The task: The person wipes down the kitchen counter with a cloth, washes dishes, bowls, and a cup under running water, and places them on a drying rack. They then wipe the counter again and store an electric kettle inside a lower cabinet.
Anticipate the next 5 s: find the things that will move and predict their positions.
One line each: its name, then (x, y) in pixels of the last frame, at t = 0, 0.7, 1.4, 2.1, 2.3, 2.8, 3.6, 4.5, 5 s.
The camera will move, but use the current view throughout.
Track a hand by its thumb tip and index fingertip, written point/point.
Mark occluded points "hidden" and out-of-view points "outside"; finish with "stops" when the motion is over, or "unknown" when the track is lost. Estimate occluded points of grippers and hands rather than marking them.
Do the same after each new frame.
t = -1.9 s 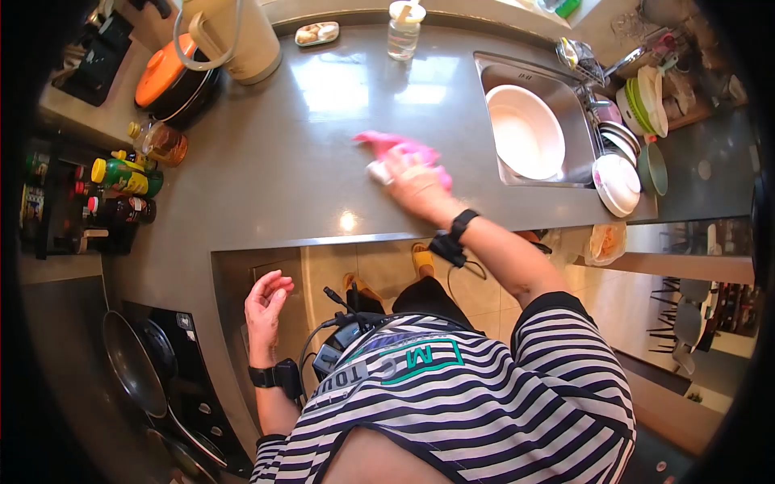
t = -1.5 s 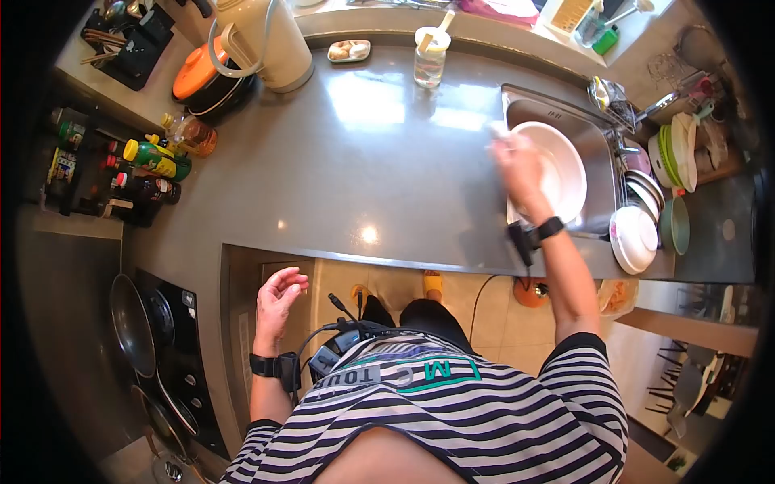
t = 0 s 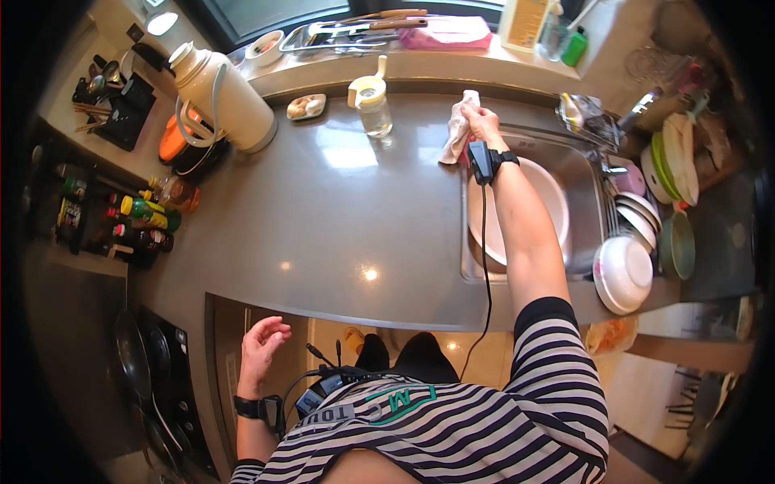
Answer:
pink and white cleaning cloth bundle: (460, 131) (440, 251) (485, 239) (436, 168) (512, 174) (422, 191) hidden hidden hidden
left hand: (282, 335)/(280, 320) (289, 330)/(288, 313) (265, 350)/(264, 339) (274, 396)/(270, 385) (292, 423)/(297, 422) (320, 445)/(326, 435) outside/(406, 478) (494, 429)/(498, 414) (500, 440)/(501, 428)
right hand: (460, 109)/(467, 110) (447, 234)/(457, 236) (497, 231)/(504, 231) (438, 157)/(445, 161) (491, 156)/(503, 135) (423, 181)/(426, 161) (364, 386)/(365, 374) (316, 386)/(321, 375) (358, 395)/(359, 390)

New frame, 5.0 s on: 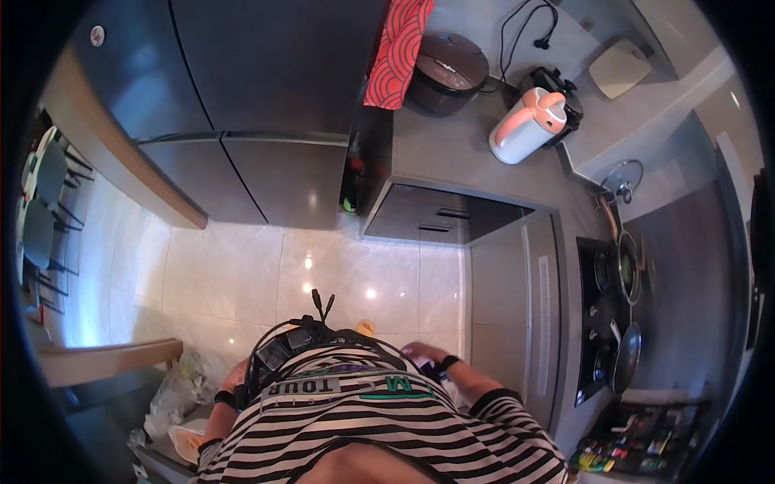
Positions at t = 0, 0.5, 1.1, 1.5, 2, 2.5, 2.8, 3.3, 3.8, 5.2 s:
white and peach electric kettle: (527, 126) (527, 126) (527, 126) (527, 126) (527, 126) (527, 126) (527, 126) (527, 126) (476, 170) (484, 202)
gray cabinet door: (266, 483) (266, 483) (266, 483) (266, 483) (276, 481) (289, 474) (290, 456) (415, 454) (399, 446) (431, 479)
left hand: (246, 358)/(249, 351) (216, 370)/(219, 370) (274, 434)/(276, 435) (270, 470)/(259, 482) (261, 465)/(247, 479) (260, 448)/(246, 454) (270, 426)/(254, 424) (410, 454)/(390, 466) (395, 452)/(374, 460) (421, 461)/(405, 464)
right hand: (401, 354)/(400, 353) (492, 174)/(487, 182) (405, 211)/(408, 211) (331, 212)/(333, 211) (277, 242)/(280, 242) (290, 245)/(293, 245) (303, 231)/(307, 232) (422, 243)/(422, 245) (458, 143)/(459, 143) (500, 219)/(499, 214)

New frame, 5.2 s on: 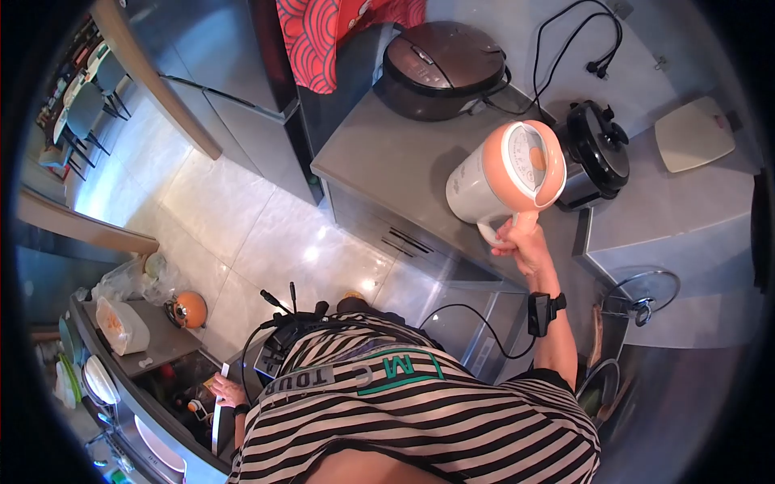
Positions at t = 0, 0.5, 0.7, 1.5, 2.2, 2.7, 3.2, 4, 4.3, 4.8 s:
white and peach electric kettle: (506, 175) (450, 178) (375, 213) (241, 348) (220, 358) (213, 354) hidden hidden hidden hidden
gray cabinet door: (225, 405) (241, 416) (258, 431) (280, 428) (270, 426) (261, 423) (261, 423) (281, 412) (277, 382) (246, 379)
left hand: (232, 383)/(217, 372) (250, 395)/(229, 382) (278, 407)/(256, 394) (311, 393)/(283, 406) (335, 407)/(304, 427) (346, 423)/(315, 440) (346, 425)/(317, 442) (327, 387)/(306, 408) (282, 363)/(275, 390) (242, 374)/(251, 407)
right hand: (503, 229)/(506, 224) (473, 254)/(475, 238) (438, 273)/(440, 264) (304, 297)/(300, 292) (258, 324)/(256, 321) (242, 335)/(241, 332) (234, 330)/(234, 327) (266, 286)/(268, 281) (266, 235)/(270, 233) (240, 253)/(243, 252)

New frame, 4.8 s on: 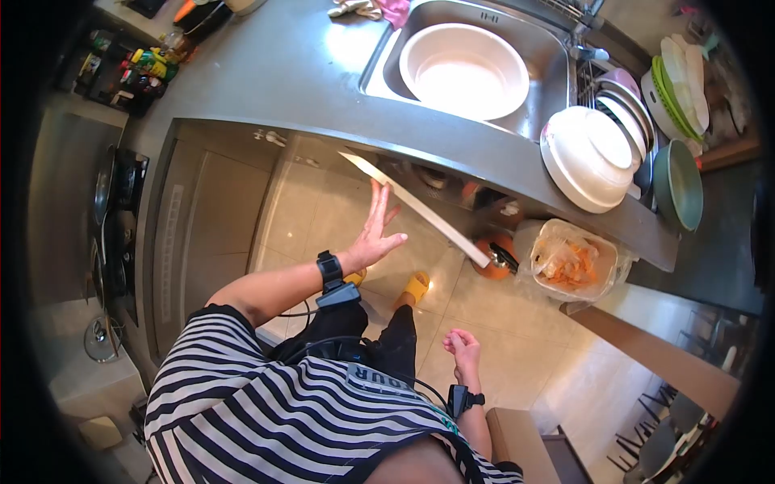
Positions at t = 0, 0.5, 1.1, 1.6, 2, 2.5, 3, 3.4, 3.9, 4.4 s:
gray cabinet door: (406, 214) (408, 192) (436, 186) (436, 186) (436, 186) (436, 186) hidden hidden hidden hidden
left hand: (405, 237)/(387, 182) (428, 227)/(421, 177) (341, 225)/(355, 205) (357, 193)/(379, 172) (401, 182)/(425, 170) (534, 206)/(556, 204) (597, 314)/(610, 317) (600, 335)/(608, 339) (607, 349)/(612, 355) (594, 341)/(597, 346)
right hand: (453, 333)/(452, 331) (476, 288)/(474, 284) (478, 133)/(504, 121) (473, 183)/(499, 157) (496, 304)/(502, 294) (491, 376)/(500, 381) (458, 483)/(467, 476) outside/(440, 483) outside/(411, 481) (390, 483)/(405, 470)

